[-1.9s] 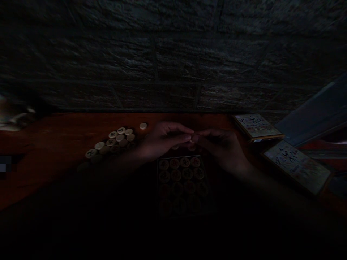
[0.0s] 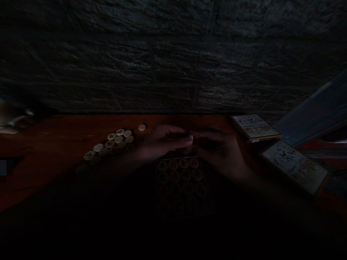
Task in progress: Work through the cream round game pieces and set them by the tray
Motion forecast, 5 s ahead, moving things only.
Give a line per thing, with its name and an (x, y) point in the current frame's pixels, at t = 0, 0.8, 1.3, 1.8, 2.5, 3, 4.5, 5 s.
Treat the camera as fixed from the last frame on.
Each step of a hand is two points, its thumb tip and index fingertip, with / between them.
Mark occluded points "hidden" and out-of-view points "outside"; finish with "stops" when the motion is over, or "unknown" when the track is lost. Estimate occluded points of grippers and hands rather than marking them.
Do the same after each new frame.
left hand: (194, 141)/(195, 141) (195, 139)/(195, 144) (195, 140)/(195, 145) (194, 142)/(194, 144) (194, 140)/(195, 143) (195, 142)/(195, 142) (194, 145)/(194, 136) (195, 148)/(194, 145)
right hand: (189, 148)/(188, 134) (190, 146)/(188, 134) (190, 147)/(189, 134) (190, 147)/(189, 135) (190, 147)/(190, 134) (189, 148)/(189, 133) (191, 140)/(190, 134) (189, 143)/(193, 141)

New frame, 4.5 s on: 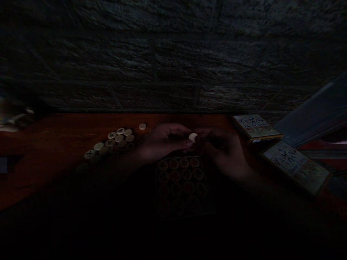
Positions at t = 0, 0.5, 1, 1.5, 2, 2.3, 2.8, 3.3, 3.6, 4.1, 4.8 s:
left hand: (195, 144)/(195, 136) (196, 148)/(195, 144) (193, 137)/(194, 140) (194, 145)/(194, 135) (195, 148)/(199, 136) (195, 148)/(200, 135) (195, 151)/(201, 136) (195, 144)/(197, 131) (195, 140)/(196, 132) (195, 137)/(194, 133) (192, 134)/(191, 133)
right hand: (192, 139)/(191, 134) (190, 142)/(194, 140) (192, 140)/(189, 137) (190, 143)/(189, 132) (189, 142)/(191, 141) (188, 143)/(191, 143) (189, 143)/(193, 144) (192, 137)/(188, 137) (189, 143)/(189, 139) (189, 144)/(189, 140) (191, 144)/(190, 135)

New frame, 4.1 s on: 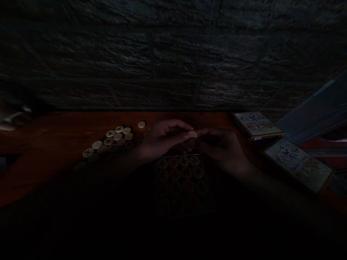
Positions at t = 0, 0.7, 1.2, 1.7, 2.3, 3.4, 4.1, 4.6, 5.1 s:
cream round game piece with dark character: (192, 135) (192, 134) (192, 136) (191, 136) (192, 137) (211, 169) hidden hidden hidden
left hand: (195, 135)/(194, 131) (192, 132)/(191, 131) (194, 137)/(193, 130) (192, 133)/(190, 137) (195, 133)/(195, 130) (190, 129)/(192, 137) (191, 132)/(193, 139) (191, 134)/(194, 140) (191, 135)/(194, 140)
right hand: (188, 142)/(189, 138) (191, 142)/(190, 133) (191, 144)/(189, 130) (191, 145)/(187, 131) (194, 146)/(189, 135) (225, 180)/(210, 166) (224, 217)/(203, 206) (222, 214)/(200, 201) (223, 212)/(201, 195)

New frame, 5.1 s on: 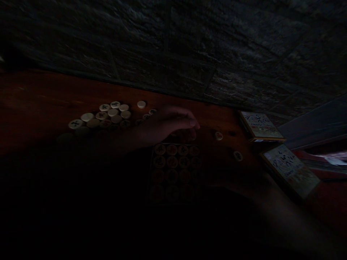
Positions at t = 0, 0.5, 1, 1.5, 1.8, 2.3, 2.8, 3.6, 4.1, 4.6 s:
cream round game piece with red character: hidden hidden hidden (176, 131) (176, 131) (178, 133) (171, 115) (166, 117) (172, 116) (170, 119)
left hand: (197, 124)/(198, 130) (198, 124)/(199, 131) (198, 122)/(199, 129) (188, 95)/(196, 109) (177, 72)/(182, 84) (180, 135)/(183, 137) (179, 122)/(180, 111) (171, 118)/(171, 113) (177, 117)/(174, 113) (175, 123)/(175, 114)
right hand: (215, 205)/(197, 187) (217, 219)/(199, 197) (227, 198)/(213, 190) (225, 155)/(221, 163) (222, 146)/(218, 152) (217, 146)/(211, 149) (221, 144)/(218, 150) (194, 109)/(182, 114) (180, 113)/(173, 117) (171, 122)/(169, 117)

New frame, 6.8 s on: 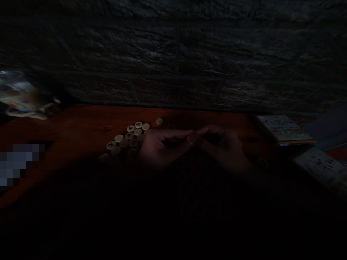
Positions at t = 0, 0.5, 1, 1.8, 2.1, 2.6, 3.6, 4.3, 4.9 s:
left hand: (196, 145)/(198, 132) (193, 140)/(196, 131) (194, 140)/(193, 133) (194, 143)/(194, 130) (193, 141)/(191, 128) (193, 137)/(194, 130) (194, 138)/(192, 128) (195, 141)/(194, 130) (190, 130)/(189, 128)
right hand: (188, 139)/(190, 139) (188, 143)/(191, 138) (188, 138)/(188, 139) (188, 142)/(188, 136) (189, 144)/(189, 135) (188, 145)/(191, 136) (188, 140)/(190, 131) (192, 133)/(191, 134) (188, 143)/(188, 132)

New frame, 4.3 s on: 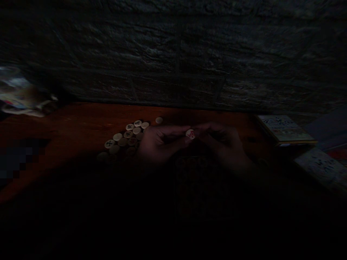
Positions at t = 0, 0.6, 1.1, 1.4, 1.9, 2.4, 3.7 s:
left hand: (195, 140)/(195, 128) (191, 129)/(189, 127) (190, 132)/(188, 129) (193, 135)/(188, 129) (196, 134)/(191, 133) (196, 135)/(193, 133) (194, 134)/(195, 137)
right hand: (192, 132)/(191, 133) (188, 143)/(188, 131) (190, 141)/(187, 127) (187, 146)/(186, 129) (189, 143)/(187, 128) (188, 146)/(187, 127) (188, 146)/(188, 129)

